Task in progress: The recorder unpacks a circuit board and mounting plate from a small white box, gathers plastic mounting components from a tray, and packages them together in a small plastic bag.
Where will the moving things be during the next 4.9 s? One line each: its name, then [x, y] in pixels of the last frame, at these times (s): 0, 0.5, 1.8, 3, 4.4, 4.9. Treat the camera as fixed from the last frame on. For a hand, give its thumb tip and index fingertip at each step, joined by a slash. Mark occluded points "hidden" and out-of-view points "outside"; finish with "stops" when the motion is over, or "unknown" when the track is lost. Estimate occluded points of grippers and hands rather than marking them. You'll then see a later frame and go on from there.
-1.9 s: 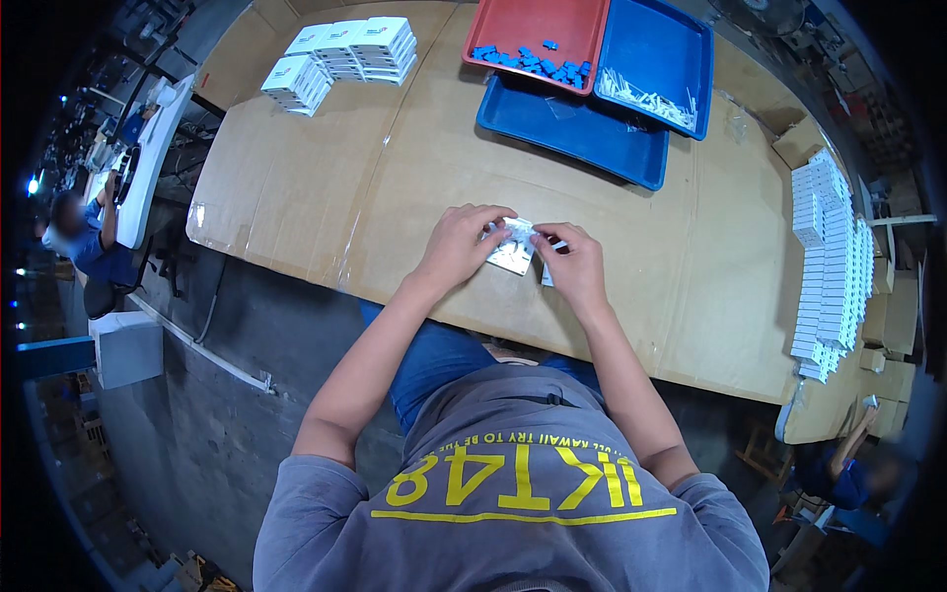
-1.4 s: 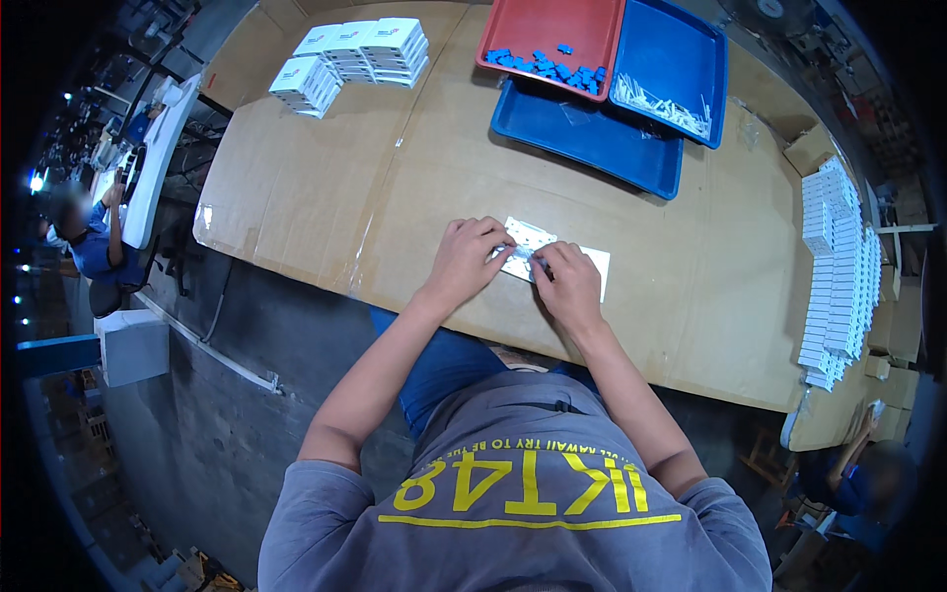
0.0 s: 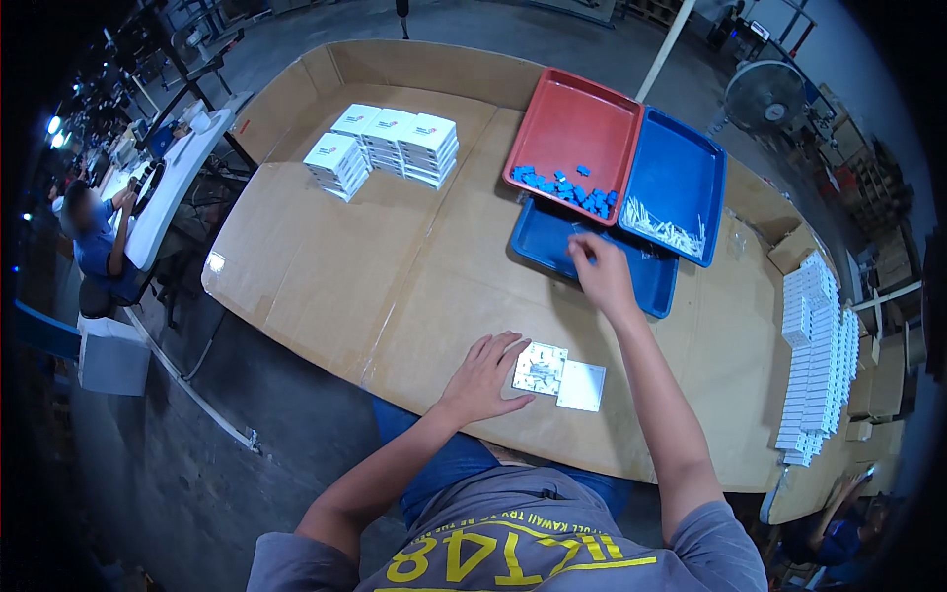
white box lid with logo: [582, 386] [582, 386] [582, 386] [582, 386] [584, 384] [602, 373]
small blue connector: hidden [529, 172] [579, 318] [530, 348] [530, 328] [534, 343]
left hand: [530, 395]/[526, 342] [532, 392]/[527, 344] [526, 391]/[524, 341] [529, 390]/[524, 336] [535, 383]/[522, 331] [520, 372]/[483, 315]
right hand: [574, 246]/[572, 239] [528, 176]/[527, 165] [599, 322]/[586, 304] [535, 359]/[536, 342] [581, 410]/[585, 378] [608, 364]/[614, 352]

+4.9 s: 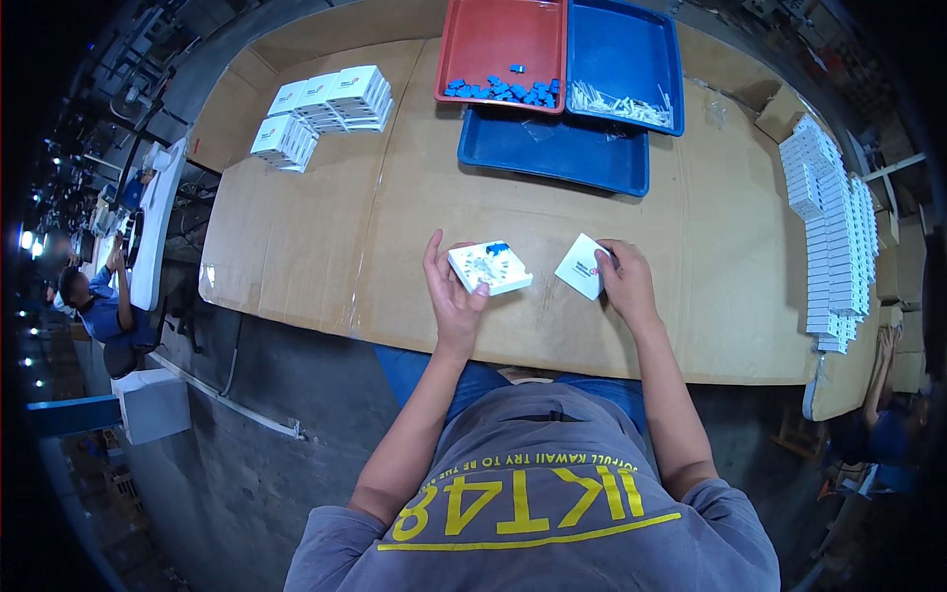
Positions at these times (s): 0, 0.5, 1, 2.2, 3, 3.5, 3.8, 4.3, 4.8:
white plastic box base: [490, 268] [504, 289] [539, 300] [549, 311] [530, 323] [517, 350] [514, 370] [547, 376] [533, 363]
white box lid with logo: [584, 266] [583, 268] [619, 251] [548, 296] [532, 323] [521, 358] [512, 390] [547, 423] [542, 402]
small blue connector: [497, 247] [529, 301] [565, 318] [576, 327] hidden hidden hidden hidden hidden
left hand: [486, 280]/[440, 233] [465, 263]/[521, 260] [497, 268]/[560, 272] [516, 274]/[565, 276] [504, 282]/[551, 283] [490, 303]/[539, 299] [486, 316]/[542, 312] [543, 399]/[545, 352] [513, 367]/[519, 335]
right hand: [594, 257]/[600, 244] [577, 288]/[583, 243] [662, 221]/[608, 197] [550, 291]/[530, 272] [530, 322]/[514, 287] [524, 396]/[506, 320] [521, 417]/[502, 338] [567, 381]/[558, 347] [553, 385]/[558, 341]

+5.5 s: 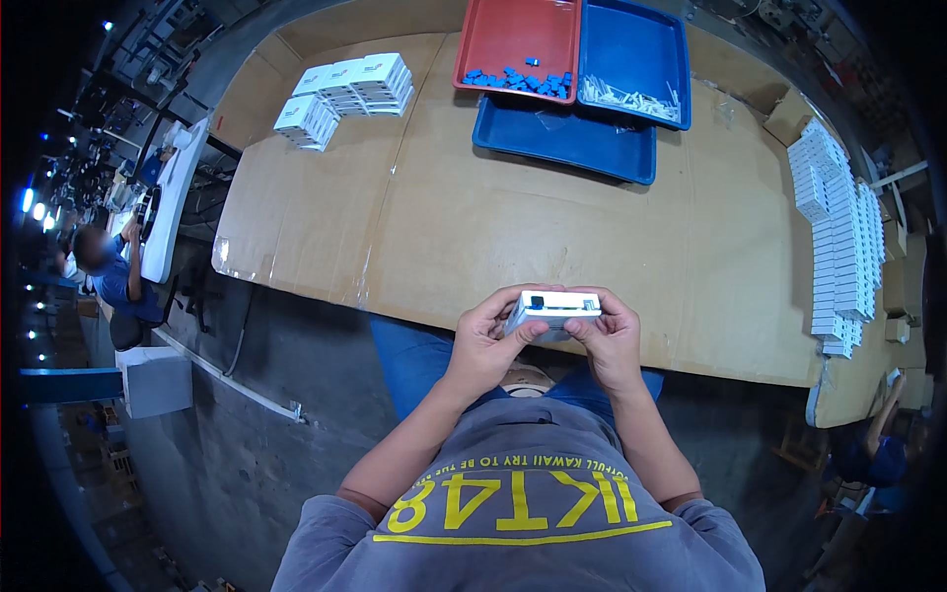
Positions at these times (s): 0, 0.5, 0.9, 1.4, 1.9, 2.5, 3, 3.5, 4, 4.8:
white plastic box base: [555, 308] [558, 304] [555, 306] [557, 299] [529, 318] [534, 297] [535, 311] [540, 293] [544, 275] [715, 313]
white box lid with logo: [552, 321] [558, 317] [555, 319] [553, 312] [532, 327] [534, 307] [537, 317] [542, 299] [547, 280] [717, 308]
small blue connector: [536, 302] [531, 306] [527, 308] [539, 297] hidden hidden hidden [570, 276] [576, 252] hidden
left hand: [549, 334]/[545, 291] [545, 327]/[545, 291] [540, 327]/[538, 293] [544, 320]/[540, 281] [535, 336]/[536, 309] [528, 319]/[524, 295] [516, 293]/[542, 315] [523, 297]/[522, 282] [537, 296]/[530, 267] [610, 341]/[622, 315]
right hand: [558, 327]/[566, 296] [560, 330]/[566, 296] [555, 335]/[562, 296] [562, 326]/[569, 288] [548, 334]/[546, 303] [547, 318]/[549, 293] [553, 317]/[546, 296] [574, 287]/[558, 282] [557, 298]/[575, 258] [730, 324]/[731, 296]

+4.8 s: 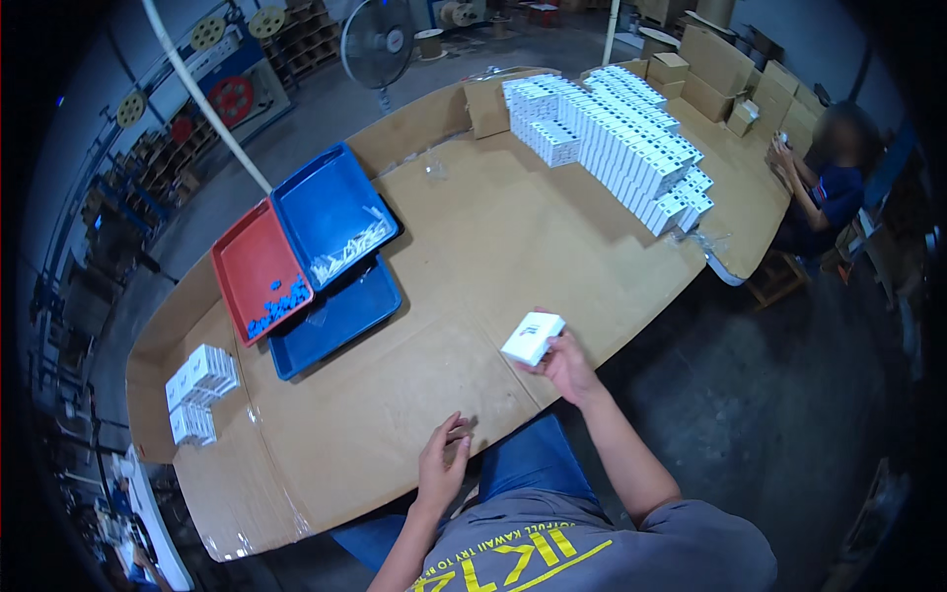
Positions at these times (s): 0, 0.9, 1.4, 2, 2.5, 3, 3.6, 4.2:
white plastic box base: [533, 340] [717, 157] hidden hidden hidden hidden hidden hidden
white box lid with logo: [531, 336] [718, 155] hidden hidden hidden hidden hidden hidden
left hand: [466, 440]/[458, 416] [580, 373]/[567, 340] [586, 378]/[570, 345] [583, 376]/[566, 346] [592, 369]/[573, 340] [497, 394]/[495, 383] [261, 484]/[249, 483] [266, 470]/[243, 479]
right hand: [549, 337]/[538, 312] [717, 150]/[719, 152] [690, 137]/[695, 149] [677, 145]/[676, 154] [628, 210]/[625, 207] [547, 364]/[539, 352] [298, 372]/[287, 364] [187, 380]/[179, 370]

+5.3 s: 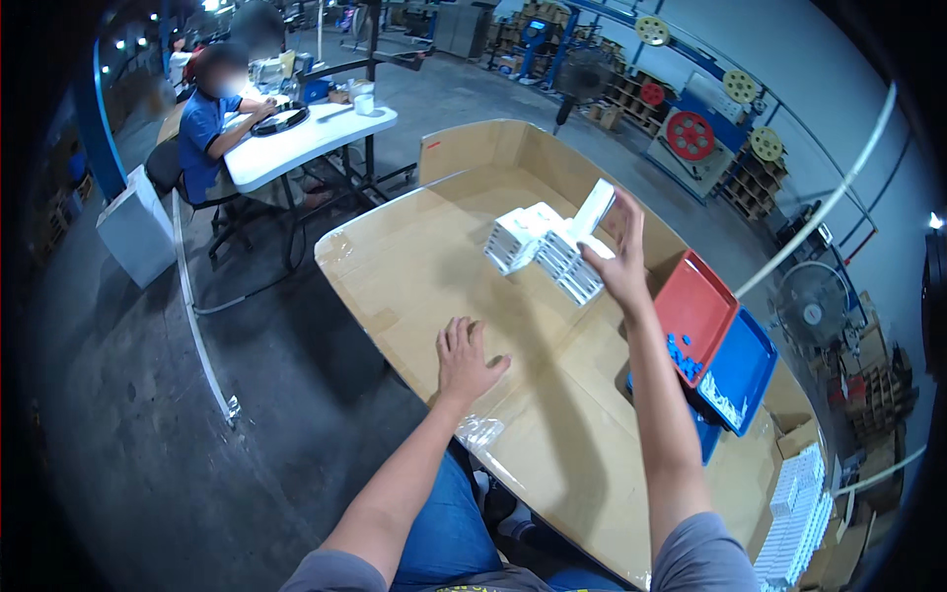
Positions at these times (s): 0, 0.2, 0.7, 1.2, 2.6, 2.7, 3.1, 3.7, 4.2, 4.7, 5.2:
white plastic box with lid: [592, 210] [626, 349] [587, 516] [598, 545] [585, 553] [585, 553] [585, 553] [584, 548] [577, 536] [583, 540] [582, 542]
left hand: [509, 356]/[483, 320] [498, 353]/[479, 320] [594, 497]/[589, 509] [598, 526]/[602, 534] [583, 539]/[588, 543] [581, 540]/[588, 541] [581, 540]/[586, 542] [578, 531]/[586, 534] [579, 535]/[576, 501] [580, 547]/[583, 512] [581, 549]/[581, 511]
right hand: [587, 243]/[617, 190] [609, 376]/[655, 327] [586, 532]/[605, 501] [584, 563]/[614, 528] [570, 576]/[596, 535] [572, 576]/[597, 535] [574, 578]/[596, 536] [581, 573]/[595, 528] [567, 555]/[581, 531] stops

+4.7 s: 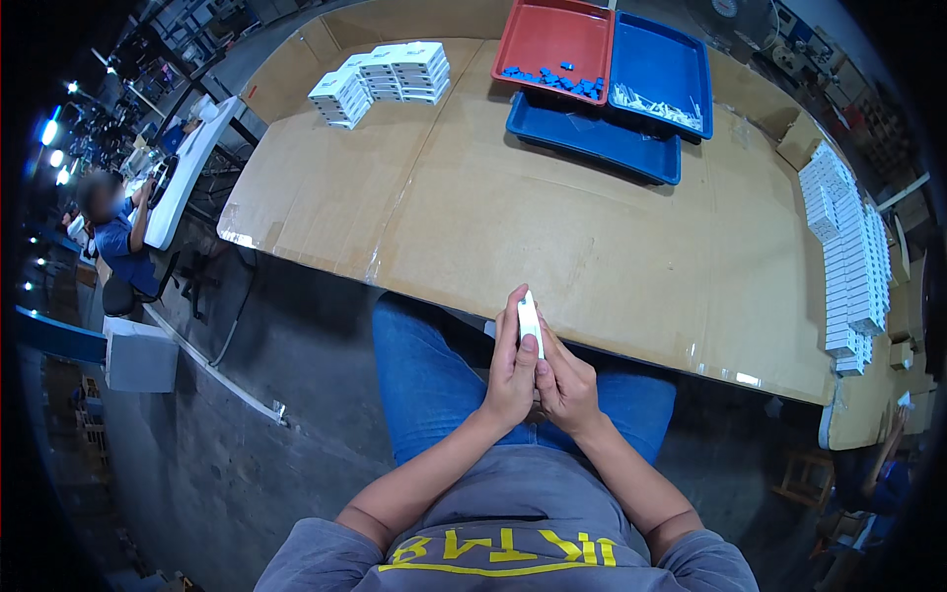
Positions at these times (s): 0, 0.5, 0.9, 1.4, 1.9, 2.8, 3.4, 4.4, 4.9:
white plastic box with lid: [530, 324] [528, 327] [532, 331] [522, 338] [518, 351] [528, 334] [552, 357] [524, 328] [526, 330]
left hand: [529, 335]/[520, 291] [526, 335]/[518, 291] [546, 359]/[515, 286] [526, 364]/[517, 298] [506, 374]/[515, 310] [497, 323]/[525, 306] [531, 350]/[564, 347] [521, 326]/[525, 308] [526, 326]/[539, 318]
right hand: [536, 359]/[540, 318] [536, 358]/[538, 320] [549, 334]/[536, 313] [527, 354]/[529, 318] [525, 364]/[525, 325] [520, 377]/[540, 314] [535, 399]/[559, 325] [538, 359]/[539, 324] [542, 359]/[542, 327]

